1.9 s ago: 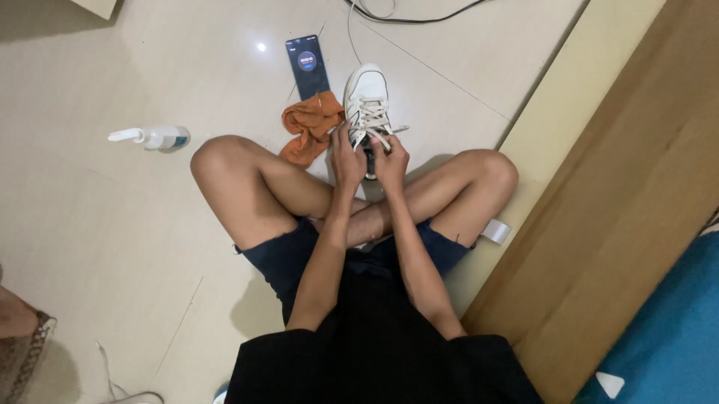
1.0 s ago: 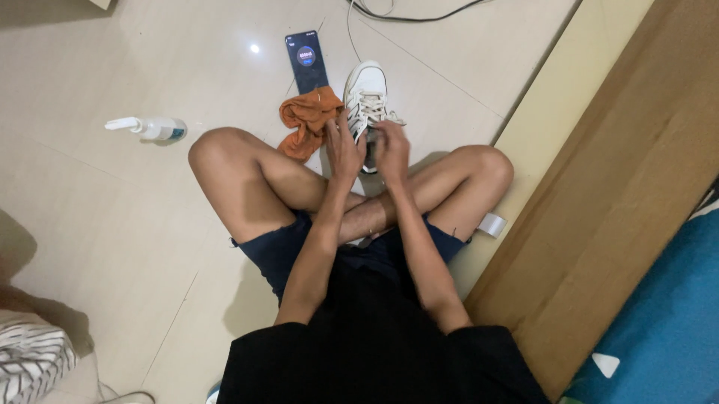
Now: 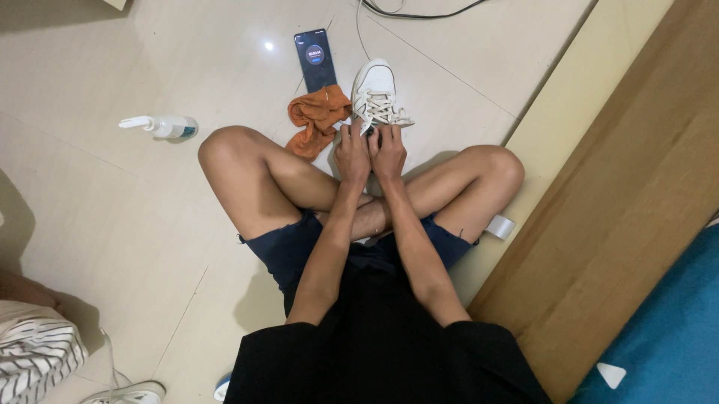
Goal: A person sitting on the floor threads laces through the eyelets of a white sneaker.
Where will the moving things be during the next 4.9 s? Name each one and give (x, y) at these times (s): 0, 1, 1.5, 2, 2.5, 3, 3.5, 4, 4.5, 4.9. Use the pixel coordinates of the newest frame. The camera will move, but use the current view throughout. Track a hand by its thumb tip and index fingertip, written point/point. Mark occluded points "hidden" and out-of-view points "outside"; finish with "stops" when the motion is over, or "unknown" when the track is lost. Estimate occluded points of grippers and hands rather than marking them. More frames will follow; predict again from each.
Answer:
white sneaker: (374, 109) (374, 108) (379, 110) (378, 110) (380, 111) (379, 112) (406, 115) (401, 128) (407, 116) (391, 120)
off-white shoelace: (380, 111) (380, 110) (383, 114) (383, 113) (385, 114) (384, 116) (410, 117) (407, 124) (412, 113) (398, 119)
left hand: (362, 130)/(360, 119) (368, 133)/(367, 120) (366, 133)/(366, 119) (365, 132)/(362, 120) (370, 132)/(364, 112) (366, 140)/(369, 122) (391, 135)/(395, 119) (257, 232)/(241, 223) (296, 291)/(271, 273) (270, 274)/(266, 261)
right hand: (375, 130)/(377, 129) (377, 124)/(376, 125) (381, 127)/(380, 130) (382, 126)/(380, 129) (383, 125)/(382, 129) (381, 131)/(383, 135) (404, 132)/(406, 132) (400, 135)/(399, 136) (393, 118)/(397, 116) (391, 129)/(393, 128)

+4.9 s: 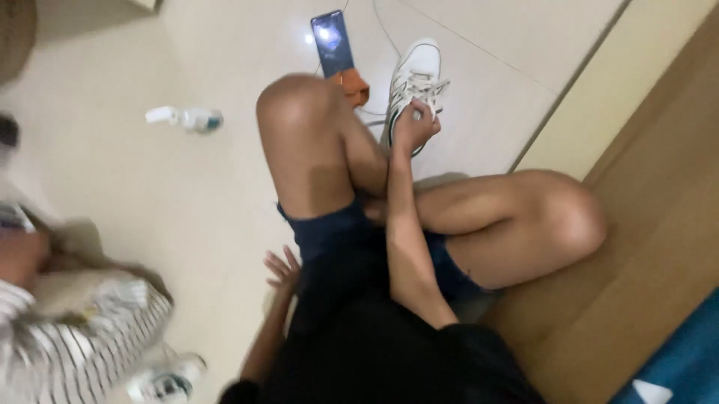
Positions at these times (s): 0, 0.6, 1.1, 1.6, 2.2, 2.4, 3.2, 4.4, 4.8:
off-white shoelace: (421, 91) (416, 95) (411, 97) (410, 96) (412, 97) (414, 98) (413, 95) (438, 101) (420, 94)
left hand: (291, 256)/(287, 243) (284, 187)/(276, 173) (392, 116)/(389, 96) (395, 115)/(382, 93) (394, 114)/(387, 83) (402, 116)/(392, 85) (399, 113)/(391, 93) (397, 112)/(405, 98) (409, 107)/(410, 104)
right hand: (413, 103)/(415, 102) (407, 111)/(410, 110) (407, 113)/(409, 112) (406, 115)/(411, 112) (407, 120)/(415, 119) (412, 117)/(415, 114) (414, 110)/(415, 109) (536, 69)/(543, 56) (425, 118)/(429, 109)

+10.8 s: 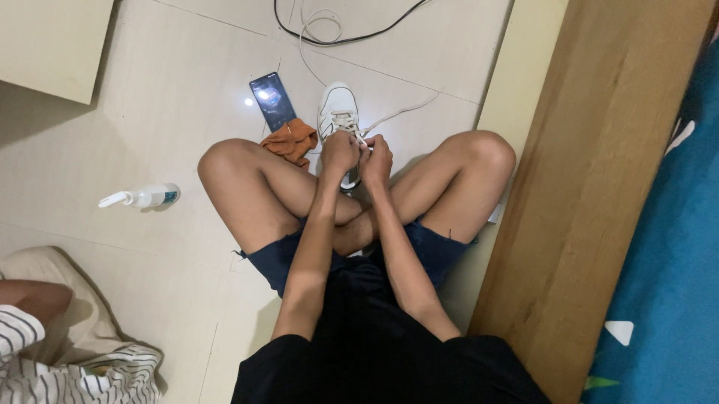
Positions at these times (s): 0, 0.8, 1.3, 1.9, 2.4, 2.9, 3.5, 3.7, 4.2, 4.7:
white sneaker: (339, 129) (339, 130) (339, 129) (338, 128) (337, 128) (338, 128) (337, 124) (322, 117) (216, 171) (58, 308)
off-white shoelace: (354, 129) (353, 131) (353, 131) (351, 130) (350, 128) (351, 129) (347, 122) (327, 113) (196, 177) (58, 302)
left hand: (355, 142)/(355, 144) (343, 142)/(346, 151) (353, 142)/(355, 147) (337, 148)/(338, 156) (352, 139)/(351, 146) (350, 145)/(349, 153) (346, 144)/(339, 145) (328, 137)/(325, 141) (202, 229)/(209, 235) (221, 315)/(198, 320)
right hand: (366, 144)/(367, 144) (364, 145)/(366, 143) (365, 144)/(367, 141) (359, 145)/(362, 141) (364, 143)/(365, 141) (364, 144)/(368, 143) (369, 149)/(365, 150) (361, 140)/(353, 140) (266, 186)/(262, 185) (96, 301)/(93, 291)

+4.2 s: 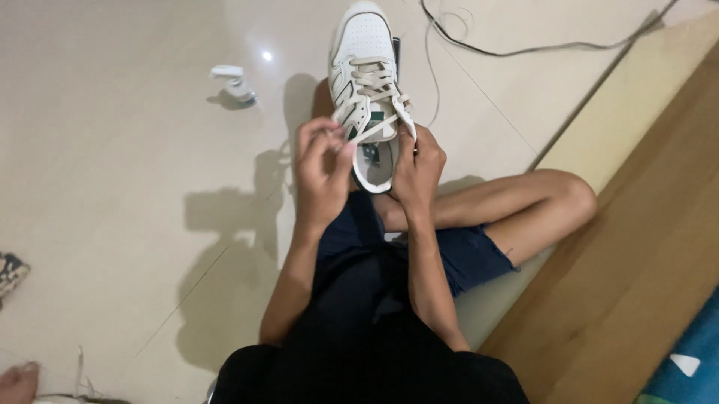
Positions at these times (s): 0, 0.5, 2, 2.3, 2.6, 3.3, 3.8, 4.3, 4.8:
white sneaker: (367, 95) (201, 146) (228, 186) (221, 180) (223, 181) (230, 173) (236, 175) (234, 175) (229, 181)
off-white shoelace: (372, 90) (207, 140) (228, 180) (221, 174) (222, 170) (230, 164) (236, 170) (235, 169) (231, 177)
left hand: (349, 140)/(342, 150) (226, 241)/(201, 237) (254, 208)/(227, 201) (252, 194)/(242, 185) (250, 200)/(227, 186) (254, 196)/(240, 186) (269, 190)/(261, 191) (265, 174)/(257, 178) (243, 194)/(250, 194)
right hand: (410, 130)/(398, 129) (261, 155)/(247, 146) (257, 175)/(260, 171) (254, 166)/(252, 175) (263, 164)/(269, 154) (278, 165)/(268, 141) (276, 176)/(261, 159) (275, 176)/(262, 158) (267, 181)/(256, 164)

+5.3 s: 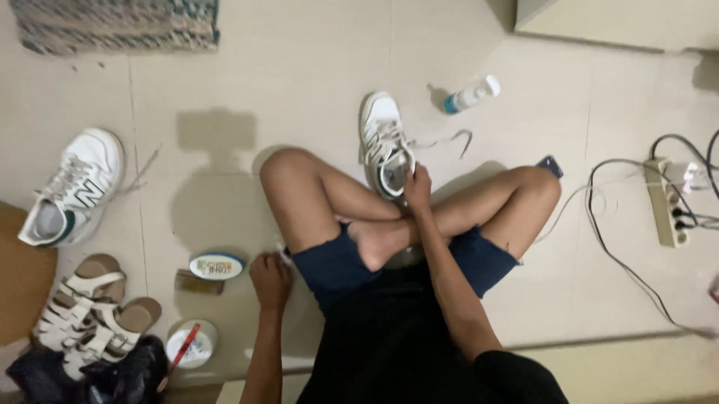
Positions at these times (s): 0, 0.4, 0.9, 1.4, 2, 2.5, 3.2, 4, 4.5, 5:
white sneaker: (385, 144) (392, 148) (404, 146) (349, 141) (349, 151) (354, 145) (361, 146) (356, 145) stops
off-white shoelace: (390, 136) (396, 143) (407, 142) (355, 136) (353, 145) (359, 142) (368, 145) (363, 143) stops
left hand: (278, 261)/(275, 257) (287, 264)/(286, 264) (289, 264)/(289, 248) (261, 261)/(254, 254) (338, 170)/(336, 163) (364, 172)/(363, 163) (368, 169)/(362, 164) (371, 170)/(362, 163) (366, 160)/(356, 156) (370, 163)/(365, 171)
right hand: (411, 169)/(411, 162) (415, 169)/(414, 169) (414, 175)/(422, 169) (366, 175)/(372, 165) (369, 179)/(373, 171) (373, 170)/(375, 161) (377, 172)/(381, 166) (376, 175)/(378, 164) stops

